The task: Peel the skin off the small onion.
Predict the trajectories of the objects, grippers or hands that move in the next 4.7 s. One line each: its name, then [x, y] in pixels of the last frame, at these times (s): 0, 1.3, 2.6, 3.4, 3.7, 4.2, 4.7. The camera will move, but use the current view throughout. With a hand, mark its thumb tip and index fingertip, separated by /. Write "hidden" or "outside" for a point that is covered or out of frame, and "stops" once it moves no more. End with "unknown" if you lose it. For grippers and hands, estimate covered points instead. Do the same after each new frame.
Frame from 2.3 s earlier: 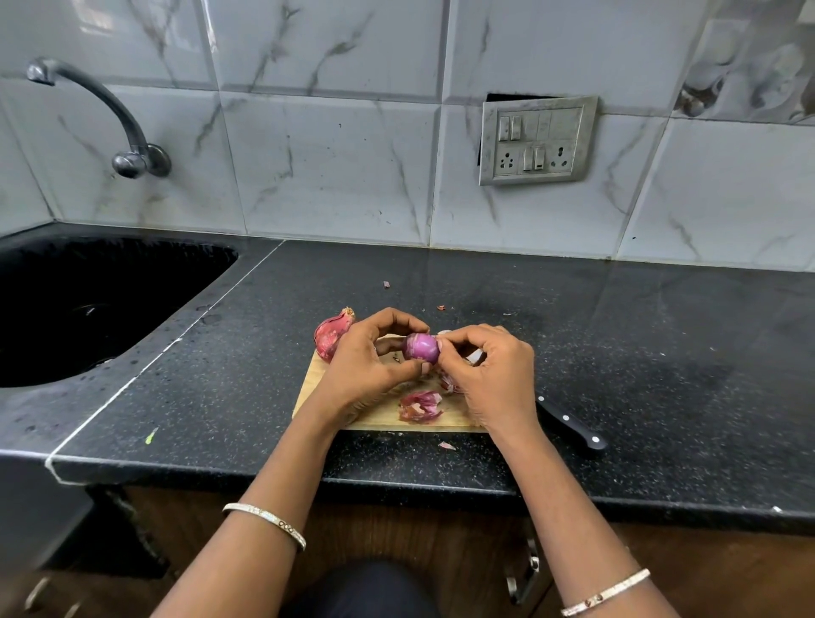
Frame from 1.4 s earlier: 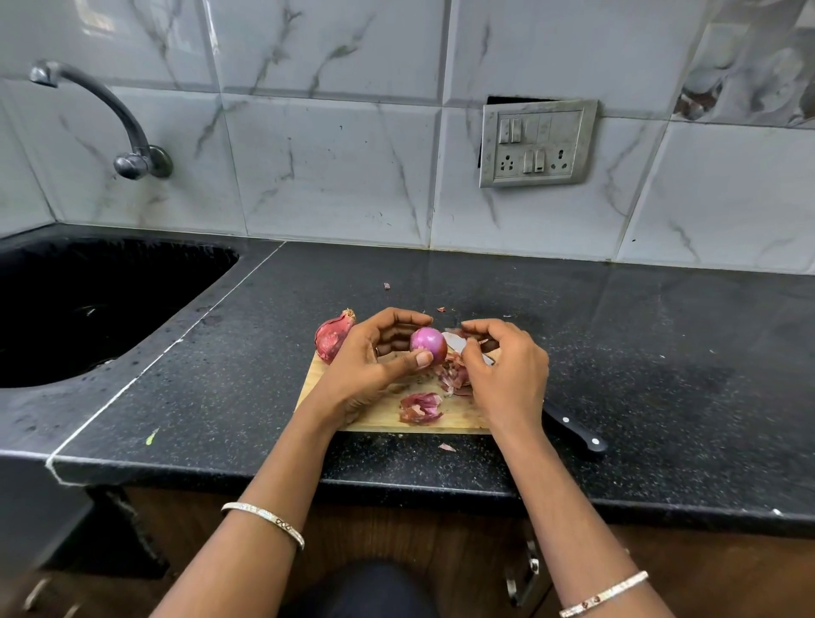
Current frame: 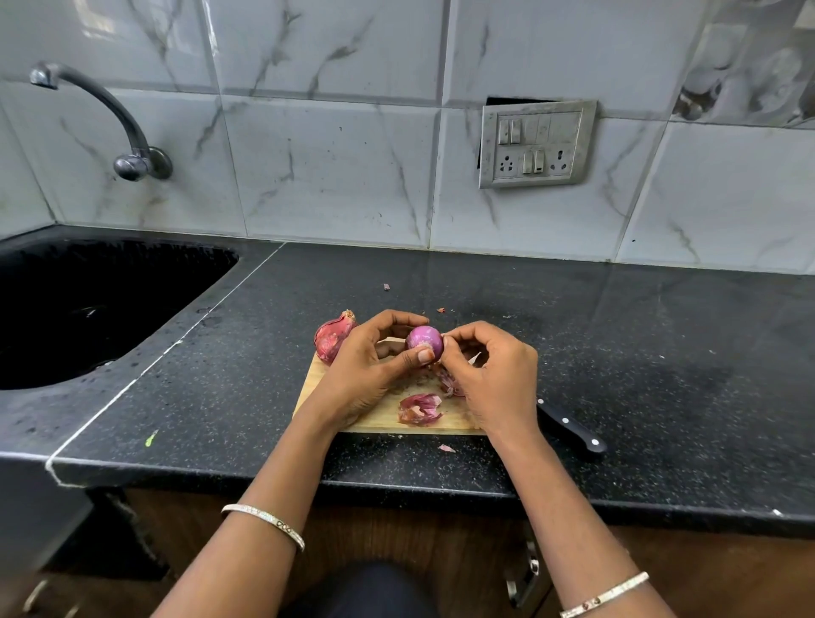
right hand: [447, 342]/[446, 344] [440, 340]/[439, 337] [469, 337]/[467, 344] [438, 342]/[436, 334] [439, 347]/[436, 336] stops

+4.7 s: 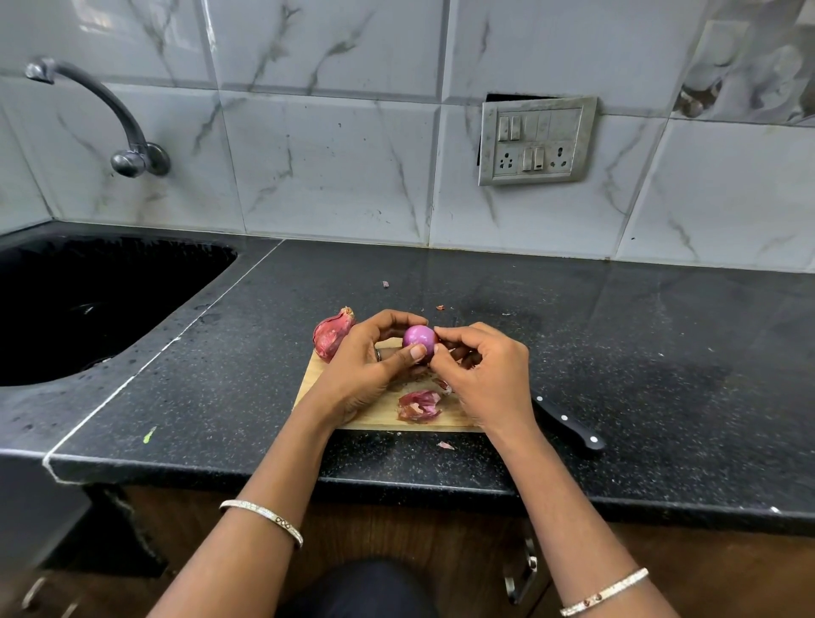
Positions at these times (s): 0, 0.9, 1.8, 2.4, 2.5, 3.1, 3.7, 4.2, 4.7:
right hand: [434, 346]/[433, 331] [446, 341]/[448, 343] [441, 339]/[441, 340] [450, 333]/[453, 336] [453, 333]/[456, 333] [470, 333]/[470, 333] [439, 342]/[433, 330] stops

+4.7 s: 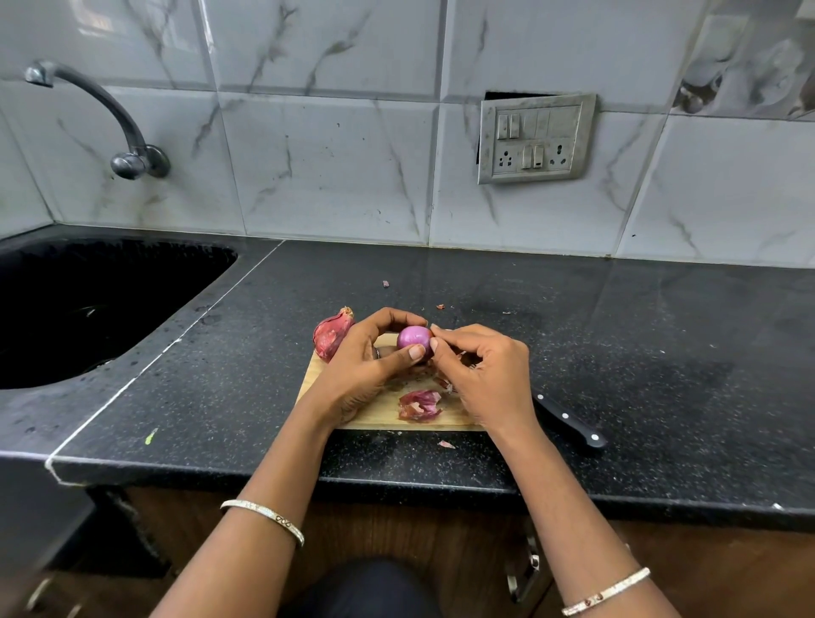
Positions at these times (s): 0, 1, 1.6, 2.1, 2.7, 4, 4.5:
right hand: [436, 338]/[433, 329] [440, 341]/[436, 340] [452, 336]/[457, 340] [437, 335]/[436, 331] [443, 342]/[436, 340] [441, 344]/[434, 341] [447, 340]/[443, 342]

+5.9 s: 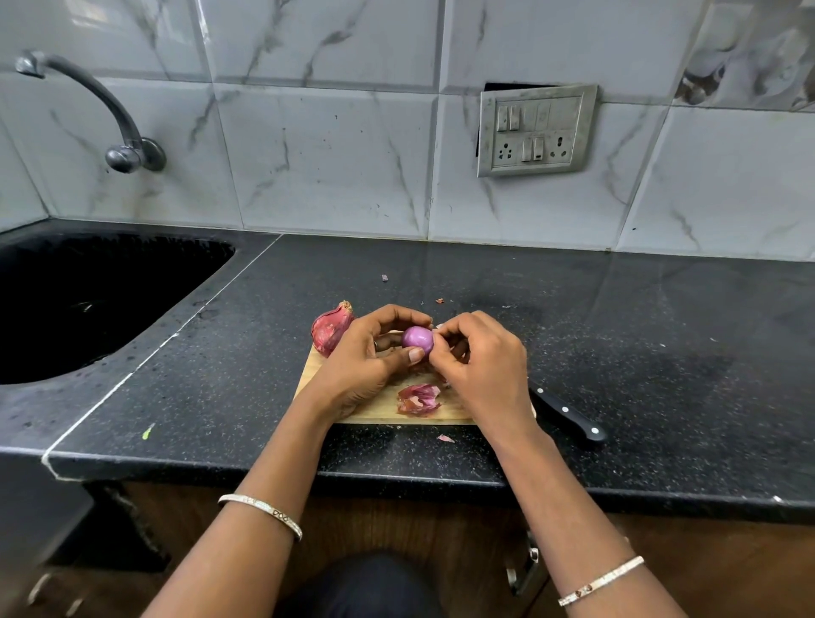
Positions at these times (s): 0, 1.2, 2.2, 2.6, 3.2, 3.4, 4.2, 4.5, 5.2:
right hand: [437, 337]/[443, 340] [454, 327]/[451, 314] [433, 329]/[435, 321] [433, 327]/[435, 323] [438, 332]/[434, 330] [441, 335]/[438, 337] [457, 331]/[459, 336] [466, 331]/[466, 330] [435, 332]/[432, 329]

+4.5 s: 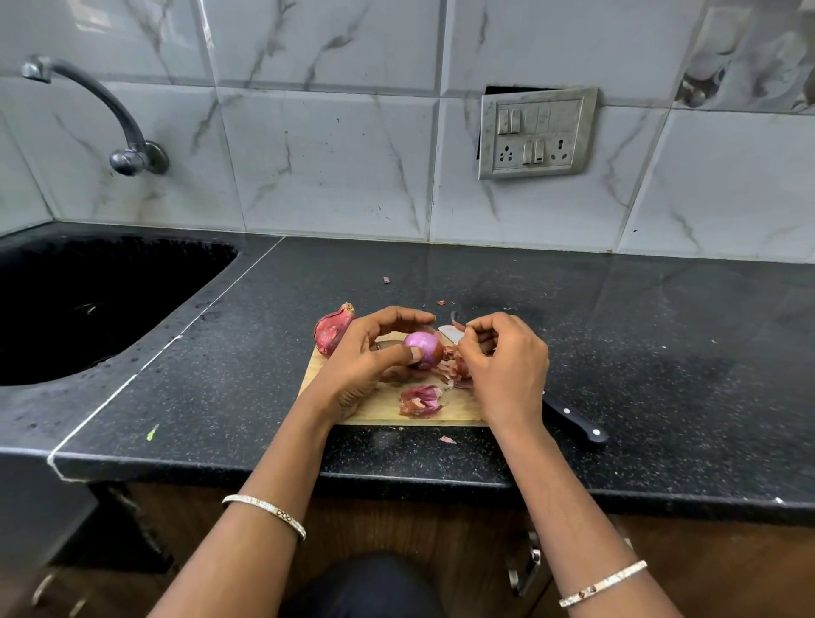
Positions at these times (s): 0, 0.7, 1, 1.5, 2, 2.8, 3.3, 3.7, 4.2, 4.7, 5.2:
small purple onion: [423, 349] [419, 339] [421, 340] [423, 347] [419, 346] [417, 346] [423, 346] [426, 343] [424, 330] stops
left hand: [421, 352]/[430, 322] [425, 339]/[426, 323] [425, 343]/[425, 327] [432, 354]/[429, 324] [426, 355]/[428, 330] [427, 361]/[427, 328] [430, 363]/[432, 321] [430, 354]/[434, 321] [416, 325]/[425, 318] stops
right hand: [468, 333]/[468, 332] [437, 334]/[434, 330] [441, 338]/[436, 332] [459, 332]/[457, 334] [435, 335]/[435, 331] [436, 336]/[433, 334] [448, 336]/[445, 338] [466, 330]/[463, 332] [437, 333]/[439, 325] [450, 329]/[442, 328] [450, 329]/[441, 329]

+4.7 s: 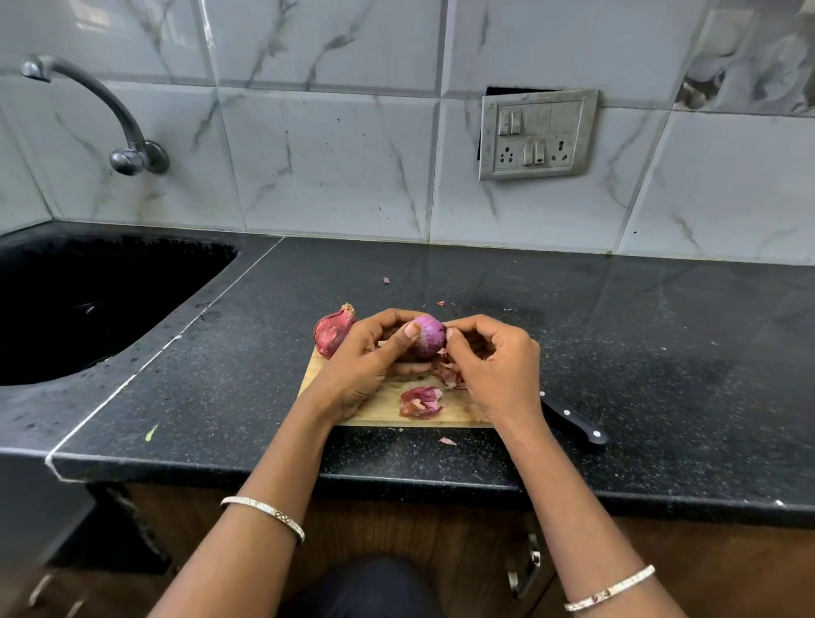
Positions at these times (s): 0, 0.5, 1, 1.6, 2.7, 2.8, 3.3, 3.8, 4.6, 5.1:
left hand: [417, 326]/[431, 323] [416, 324]/[430, 323] [421, 329]/[431, 326] [407, 314]/[431, 321] [424, 333]/[431, 329] [423, 333]/[431, 328] [425, 338]/[432, 324] [413, 322]/[431, 322] [429, 348]/[433, 316] [426, 349]/[433, 319]
right hand: [451, 330]/[443, 329] [450, 330]/[441, 329] [444, 330]/[442, 333] [435, 341]/[434, 315] [446, 330]/[442, 323] [451, 330]/[442, 324] [451, 327]/[443, 331] [439, 329]/[436, 321] [453, 333]/[442, 317] [441, 343]/[446, 333]

